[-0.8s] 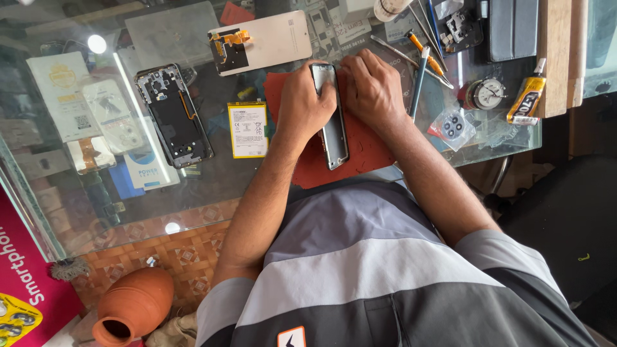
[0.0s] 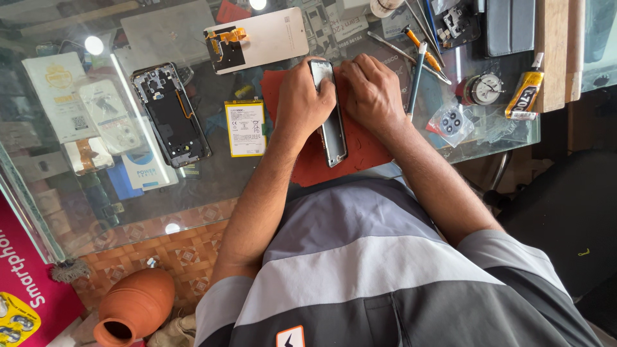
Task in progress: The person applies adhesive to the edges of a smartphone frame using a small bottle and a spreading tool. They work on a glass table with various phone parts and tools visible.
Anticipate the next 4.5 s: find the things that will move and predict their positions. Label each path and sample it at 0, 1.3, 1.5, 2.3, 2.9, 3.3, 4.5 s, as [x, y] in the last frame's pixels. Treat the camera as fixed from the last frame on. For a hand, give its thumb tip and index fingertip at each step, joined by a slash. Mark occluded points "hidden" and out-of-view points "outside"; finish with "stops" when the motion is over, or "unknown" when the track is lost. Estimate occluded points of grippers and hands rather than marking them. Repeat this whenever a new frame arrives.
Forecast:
right hand: [350, 79]/[344, 66] [358, 108]/[346, 92] [361, 114]/[348, 99] [360, 126]/[348, 113] [360, 147]/[350, 136] [361, 155]/[351, 147] [337, 77]/[343, 73]

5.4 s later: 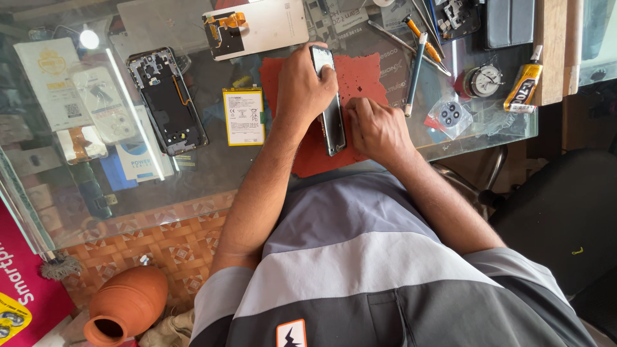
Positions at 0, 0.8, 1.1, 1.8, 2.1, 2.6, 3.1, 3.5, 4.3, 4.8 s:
right hand: [350, 113]/[353, 108] [350, 101]/[353, 97] [351, 103]/[354, 98] [349, 107]/[352, 102] [349, 105]/[352, 100] [351, 106]/[353, 103] [352, 110]/[354, 105] [350, 109]/[353, 104] [353, 111]/[355, 107] [348, 97]/[354, 93]

